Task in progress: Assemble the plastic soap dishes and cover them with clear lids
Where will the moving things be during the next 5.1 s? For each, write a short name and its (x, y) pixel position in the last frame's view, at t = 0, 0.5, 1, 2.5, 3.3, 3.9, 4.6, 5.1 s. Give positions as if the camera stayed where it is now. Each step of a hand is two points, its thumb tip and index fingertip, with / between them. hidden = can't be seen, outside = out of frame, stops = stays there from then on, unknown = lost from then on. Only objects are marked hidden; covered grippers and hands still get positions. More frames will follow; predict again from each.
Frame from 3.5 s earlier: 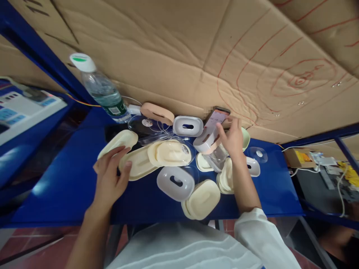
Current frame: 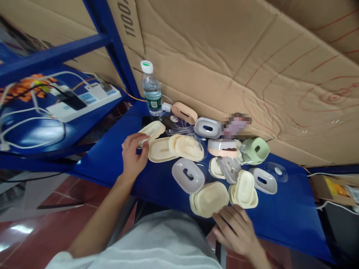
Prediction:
cream oval tray: (151, 132) (153, 134) (151, 135) (136, 144) (140, 143) stops
cream oval tray: (161, 149) (161, 149) (161, 149) (161, 149) (166, 155) (146, 172) (144, 197) (173, 196)
cream oval tray: (213, 199) (213, 199) (213, 199) (213, 199) (213, 199) (220, 192) (226, 192) (226, 192)
left hand: (147, 142)/(149, 138) (152, 151)/(153, 145) (157, 166)/(159, 157) (132, 159)/(133, 154) (157, 147)/(155, 144) (138, 180)/(131, 167) (134, 221)/(149, 216) (157, 214)/(173, 214)

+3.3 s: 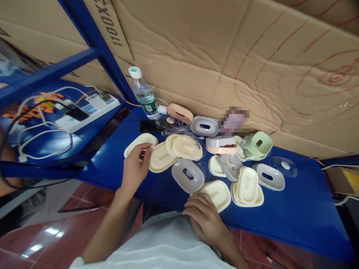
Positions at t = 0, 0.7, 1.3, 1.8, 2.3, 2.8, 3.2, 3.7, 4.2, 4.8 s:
cream oval tray: (162, 157) (134, 178) (141, 202) (172, 198) (170, 196) hidden hidden hidden hidden hidden
gray slotted soap dish: (188, 176) (188, 176) (188, 176) (188, 176) (180, 172) (168, 196) (172, 196) (174, 196) (179, 189) (176, 188)
clear lid with sticker: hidden hidden (198, 168) (198, 168) (198, 168) (198, 168) (198, 168) (192, 168) (186, 182) (180, 187)
cream oval tray: (215, 196) (219, 190) (226, 190) stops
left hand: (151, 149)/(151, 146) (131, 182)/(123, 170) (135, 223)/(147, 217) (157, 215)/(172, 215) (161, 208)/(163, 197) (157, 207)/(165, 195) (161, 208)/(170, 197) (162, 209)/(169, 195) (169, 201)/(170, 183) (168, 198)/(171, 184)
right hand: (191, 213)/(181, 215) (202, 196)/(192, 193) (193, 224)/(184, 222) (196, 209)/(190, 200) (185, 192)/(183, 182) (176, 214)/(170, 208) (179, 214)/(175, 204) (200, 185)/(197, 182) (197, 182)/(197, 171) (179, 203)/(171, 188)

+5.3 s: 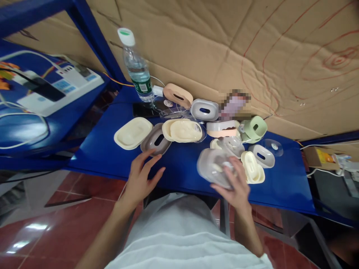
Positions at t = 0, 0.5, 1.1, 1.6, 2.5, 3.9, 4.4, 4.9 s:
gray slotted soap dish: (216, 168) (284, 182) stops
clear lid with sticker: (219, 167) (285, 180) stops
cream oval tray: (227, 170) (227, 170) (221, 162) (223, 163) (226, 163) (227, 168) stops
cream oval tray: (212, 170) (212, 170) (206, 166) (197, 158) stops
cream oval tray: (169, 130) (169, 130) (169, 130) (169, 130) (168, 147) (167, 162) hidden hidden
gray slotted soap dish: (156, 140) (156, 140) (156, 140) (156, 140) (156, 140) (140, 175) (156, 168) (160, 167)
left hand: (161, 167)/(161, 156) (179, 171)/(185, 163) (202, 176)/(206, 167) (185, 168)/(191, 160) (161, 161)/(164, 155) (114, 170)/(125, 171) (132, 165)/(134, 161) (155, 186)/(140, 158)
right hand: (213, 183)/(224, 168) (271, 179)/(291, 180) (219, 181)/(219, 174) (220, 178)/(214, 173) (212, 174)/(205, 169) (168, 181)/(162, 177) (168, 181)/(163, 169) (175, 175)/(171, 169)

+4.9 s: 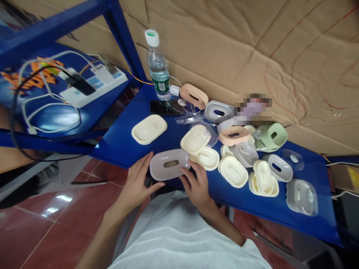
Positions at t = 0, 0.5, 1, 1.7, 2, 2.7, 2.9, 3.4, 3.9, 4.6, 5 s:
cream oval tray: (149, 129) (149, 129) (149, 129) (149, 139) stops
gray slotted soap dish: (170, 164) (167, 166) (166, 172) (171, 176) (172, 172) (177, 162) (179, 160) (178, 158) (178, 158) (175, 162) (176, 162)
clear lid with sticker: (206, 134) (206, 134) (206, 134) (206, 134) (206, 134) (212, 142) (210, 143) (209, 145) (208, 141) (179, 164) (178, 163)
left hand: (163, 182)/(152, 154) (163, 178)/(164, 163) (151, 161)/(148, 143) (146, 154)/(147, 149) (156, 171)/(158, 159) (170, 174)/(173, 156) (172, 174)/(173, 154) (171, 173)/(173, 153) (171, 173)/(172, 153) stops
right hand: (183, 175)/(180, 169) (180, 178)/(174, 173) (181, 178)/(174, 168) (182, 180)/(183, 165) (207, 156)/(211, 142) (216, 159)/(217, 145) (208, 160)/(211, 150) (212, 156)/(209, 147) (198, 147)/(212, 136) (184, 180)/(177, 166) (176, 179)/(174, 164)

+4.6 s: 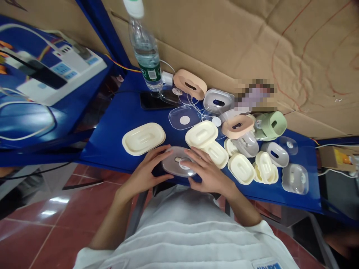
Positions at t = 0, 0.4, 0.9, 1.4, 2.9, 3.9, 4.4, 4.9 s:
cream oval tray: (201, 134) (201, 134) (201, 134) (201, 134) (201, 134) (197, 141) hidden hidden
gray slotted soap dish: (179, 162) (178, 162) (232, 173) (325, 184) (311, 171) stops
clear lid with sticker: (182, 162) (180, 162) (236, 174) (328, 184) (313, 171) stops
peach slotted soap dish: (238, 126) (238, 126) (238, 126) (238, 126) (238, 126) (248, 123) (192, 164) (181, 168)
clear lid with sticker: (185, 118) (185, 118) (185, 118) (185, 118) hidden (174, 123) stops
left hand: (172, 174)/(173, 152) (171, 173)/(172, 152) (173, 157)/(177, 144) (174, 146)/(179, 135) unknown
right hand: (189, 177)/(180, 164) (180, 176)/(177, 162) (233, 188)/(245, 172) (323, 183)/(330, 182) (206, 161)/(200, 152) (249, 135)/(247, 127) (188, 182)/(179, 175) (193, 183)/(189, 173)

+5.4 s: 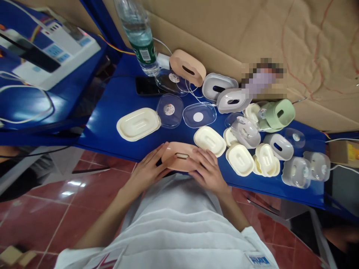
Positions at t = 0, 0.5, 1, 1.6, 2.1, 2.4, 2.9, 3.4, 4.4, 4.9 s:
cream oval tray: (210, 141) (210, 141) (210, 141) (210, 141) (210, 141) (210, 141) (210, 141) (210, 141) (199, 143) (194, 142)
peach slotted soap dish: (181, 157) (183, 156) (188, 154) (186, 156) (185, 156) (185, 159) (212, 171) (337, 210) (327, 187) (327, 187)
clear lid with sticker: (170, 111) (171, 110) (176, 153) (185, 154) (185, 153) (185, 157) (216, 167) (346, 214) (332, 187) (332, 187)
left hand: (170, 167)/(177, 158) (178, 126)/(167, 101) (166, 165)/(179, 150) (179, 169)/(185, 146) (179, 168)/(182, 146) (178, 171)/(182, 150) (196, 180)/(200, 155) (184, 156)/(192, 149) (192, 156)/(195, 151) (190, 131)/(191, 130)
right hand: (192, 170)/(187, 157) (190, 169)/(185, 162) (191, 171)/(208, 152) (191, 168)/(190, 154) (196, 167)/(185, 160) (190, 170)/(187, 157) (212, 183)/(223, 170) (316, 205)/(339, 218) (202, 163)/(198, 153) (203, 157)/(204, 144)

